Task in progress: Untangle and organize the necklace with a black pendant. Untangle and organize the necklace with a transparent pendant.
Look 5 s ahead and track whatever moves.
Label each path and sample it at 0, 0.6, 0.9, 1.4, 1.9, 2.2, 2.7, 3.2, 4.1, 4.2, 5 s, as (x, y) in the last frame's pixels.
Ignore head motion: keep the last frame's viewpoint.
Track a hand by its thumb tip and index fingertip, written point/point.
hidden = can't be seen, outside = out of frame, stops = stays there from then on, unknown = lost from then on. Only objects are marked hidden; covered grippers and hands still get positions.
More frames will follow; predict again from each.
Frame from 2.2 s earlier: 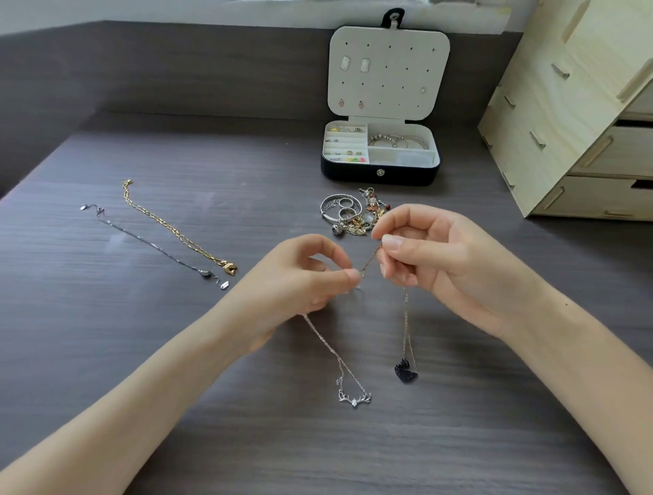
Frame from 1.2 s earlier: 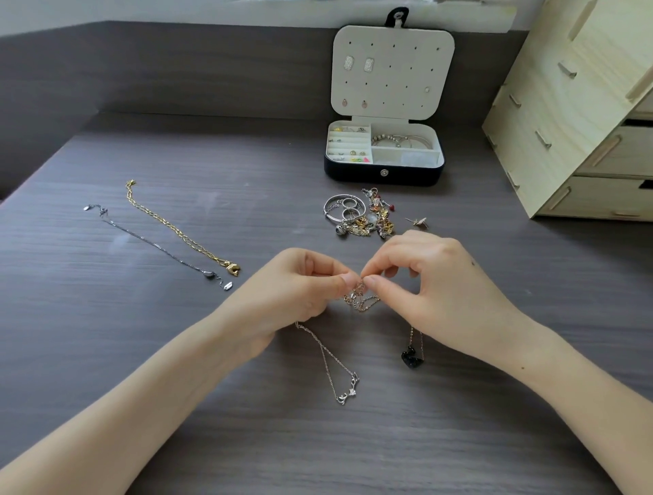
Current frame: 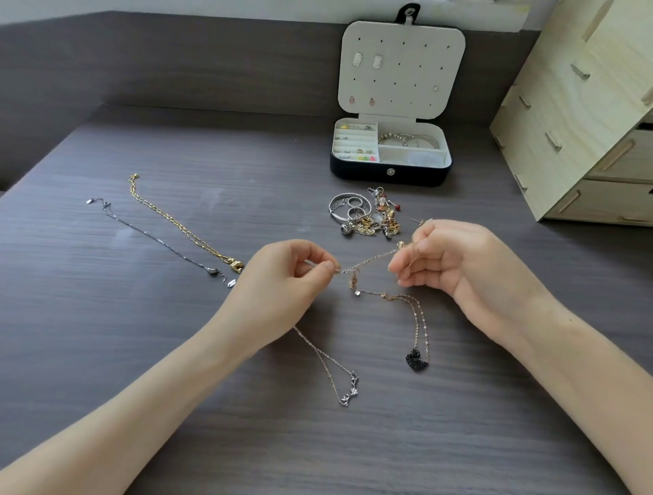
silver necklace with antler pendant: (316, 349) (313, 349) (314, 350) (312, 349) (312, 349) (311, 350) (309, 369) (176, 250) (112, 295) stops
rose-gold necklace with black swan pendant: (408, 301) (422, 336) (425, 336) (417, 309) (419, 310) (420, 351) (420, 351) (420, 351) (420, 351) (424, 352) (456, 357)
left hand: (332, 260)/(336, 275) (339, 256)/(348, 275) (344, 265)/(345, 278) (363, 282)/(327, 284) (330, 245)/(315, 283) (336, 244)/(321, 284) (354, 255)/(341, 279) (152, 269)/(161, 305) (132, 213)/(126, 217) (185, 211)/(181, 218) (397, 268)/(387, 278)
right hand: (411, 249)/(416, 256) (363, 279)/(358, 265) (351, 290)/(353, 289) (379, 248)/(381, 280) (395, 232)/(427, 272) (371, 263)/(396, 282) (338, 261)/(347, 278) (330, 155)/(330, 183) (247, 288)/(274, 289) (327, 271)/(344, 278) (421, 270)/(422, 280)

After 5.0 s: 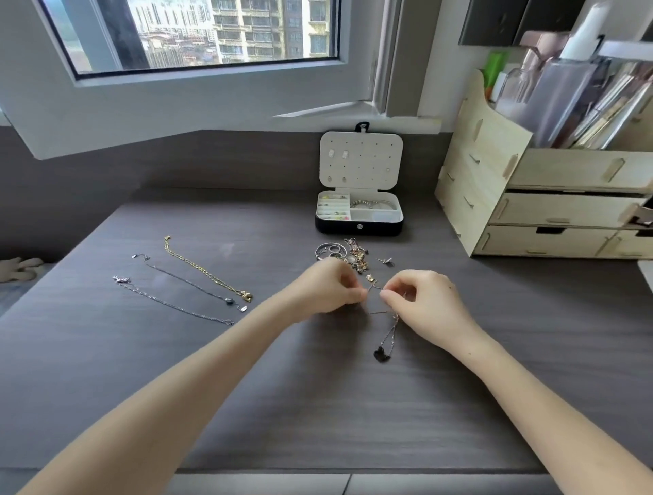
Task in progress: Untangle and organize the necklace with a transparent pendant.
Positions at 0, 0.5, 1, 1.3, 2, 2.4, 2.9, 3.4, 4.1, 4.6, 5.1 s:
rose-gold necklace with black swan pendant: (388, 322) (382, 314) (392, 312) (395, 301) (382, 323) (375, 319) (369, 295) (364, 295) (279, 220) (221, 243) (237, 246)
left hand: (365, 291)/(359, 300) (349, 213)/(344, 228) (324, 257)/(317, 243) (355, 267)/(371, 262) (332, 293)/(333, 278) (342, 312)/(341, 280) (343, 306)/(349, 300) (344, 282)/(351, 285) (243, 169)/(245, 172) (189, 219)/(192, 219) (236, 212)/(237, 212)
right hand: (382, 291)/(382, 297) (360, 285)/(353, 294) (367, 256)/(358, 274) (355, 249)/(359, 275) (359, 296)/(373, 310) (340, 297)/(335, 296) (355, 277)/(356, 283) (351, 287)/(355, 287) (333, 276)/(321, 283) (263, 259)/(266, 261) (318, 272)/(323, 274)

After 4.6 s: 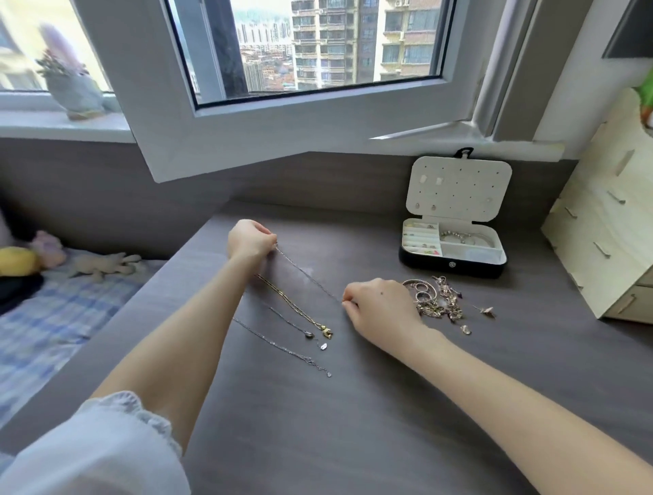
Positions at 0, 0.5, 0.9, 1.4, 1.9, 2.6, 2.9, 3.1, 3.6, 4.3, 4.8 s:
rose-gold necklace with black swan pendant: (309, 276) (328, 288) stops
silver bangle: (418, 292) (418, 292) (424, 290) (418, 285) (412, 262) (443, 288) (424, 331) (427, 341) (423, 328) (436, 344) (437, 365)
thin silver necklace with clear bead pendant: hidden hidden hidden hidden (413, 285) (439, 323) (437, 362) (449, 375) (453, 370) (450, 368) (443, 376)
pair of silver rings: (422, 295) (422, 295) (422, 295) (422, 295) (400, 297) (422, 343) (475, 391) (495, 399) (513, 402) hidden hidden
left hand: (271, 238)/(273, 237) (319, 236)/(319, 235) (423, 298)/(418, 291) (411, 288)/(406, 289) (398, 260)/(402, 266) (421, 285)/(427, 292) (414, 314)/(419, 325) (416, 321)/(423, 333) (414, 305)/(423, 318) (432, 318)/(438, 330) (427, 332)/(430, 346)
right hand: (345, 291)/(345, 291) (405, 315)/(410, 318) (448, 321)/(450, 316) (451, 321)/(454, 317) (455, 320)/(455, 317) (416, 345)/(410, 346) (470, 396)/(469, 405) (484, 395)/(495, 420) (489, 375)/(535, 401) (453, 344)/(443, 350) (434, 360)/(432, 359)

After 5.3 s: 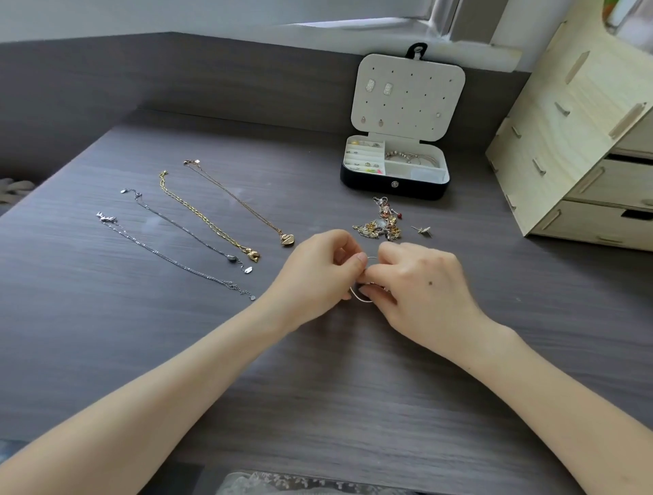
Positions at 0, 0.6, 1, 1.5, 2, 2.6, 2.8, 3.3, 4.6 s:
silver bangle: (365, 284) (369, 277) (370, 266) (373, 257) (369, 256) (358, 253) (358, 253) (345, 245) (344, 253)
thin silver necklace with clear bead pendant: (374, 289) (382, 287) (385, 296) (382, 290) (395, 295) (409, 284) (411, 282) (400, 267) (412, 183)
pair of silver rings: hidden (439, 306) (439, 306) hidden hidden (389, 296) (399, 289) (353, 265) (380, 235)
left hand: (361, 251)/(361, 263) (356, 250)/(356, 262) (349, 244)/(355, 255) (354, 237)/(361, 248) (351, 235)/(358, 246) (338, 230)/(344, 242) (336, 230)/(343, 242) (324, 224)/(332, 235) (332, 225)/(334, 237)
right hand: (368, 279)/(372, 290) (399, 256)/(407, 268) (400, 316)/(407, 322) (387, 290)/(397, 291) (392, 280)/(398, 292) (409, 285)/(420, 296) (410, 285)/(418, 296) (425, 271)/(427, 282) (438, 154)/(435, 167)

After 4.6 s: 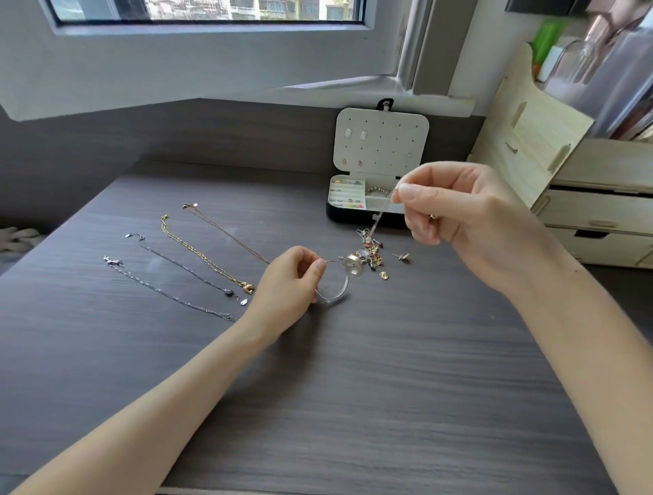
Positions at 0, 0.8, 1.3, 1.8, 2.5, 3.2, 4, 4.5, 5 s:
silver bangle: (330, 282) (315, 235) stops
thin silver necklace with clear bead pendant: (377, 220) (411, 272) (403, 265) (403, 281) (408, 321) (392, 308) (387, 295) (380, 294) (375, 311)
pair of silver rings: (353, 264) (413, 307) (395, 310) (390, 323) (377, 316) (374, 310) (365, 301) (359, 302) (357, 303)
left hand: (319, 257)/(321, 267) (297, 221)/(302, 230) (375, 291)/(396, 298) (388, 337)/(396, 315) (377, 319)/(375, 296) (376, 315)/(372, 295) (366, 306)/(376, 298) (359, 306)/(371, 304) (356, 306)/(370, 305)
right hand: (395, 197)/(394, 207) (416, 244)/(416, 255) (411, 235)/(409, 245) (410, 249)/(417, 255) (385, 297)/(380, 298) (395, 294)/(393, 300) (418, 274)/(416, 272) (409, 264)/(412, 263) (388, 288)/(390, 285)

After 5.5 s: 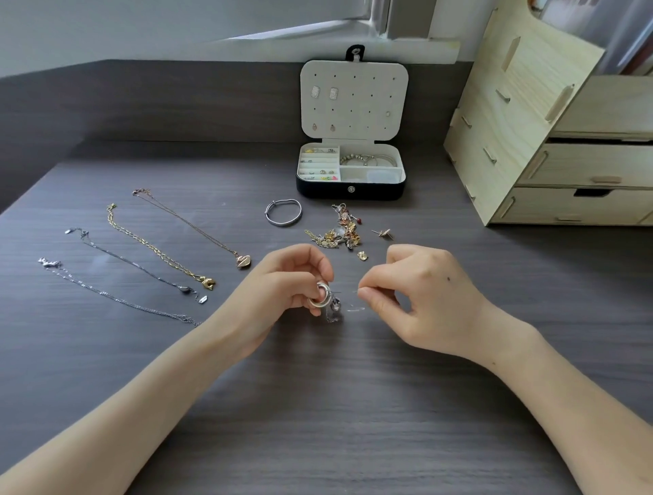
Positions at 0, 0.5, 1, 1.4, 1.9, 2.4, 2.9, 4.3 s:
thin silver necklace with clear bead pendant: (336, 307) (335, 311) (349, 285) (360, 270) (381, 243) (377, 219) (390, 247) (350, 289)
left hand: (320, 297)/(330, 283) (318, 301)/(330, 285) (314, 295)/(324, 280) (321, 294)/(326, 284) (319, 293)/(324, 283) (328, 283)/(334, 283) (331, 288)/(330, 283) (307, 250)/(311, 235)
right hand: (363, 284)/(368, 297) (332, 318)/(328, 307) (353, 285)/(350, 290) (362, 276)/(365, 279) (435, 200)/(421, 216) (452, 122)/(439, 139) (432, 161)/(419, 178) (372, 284)/(374, 286)

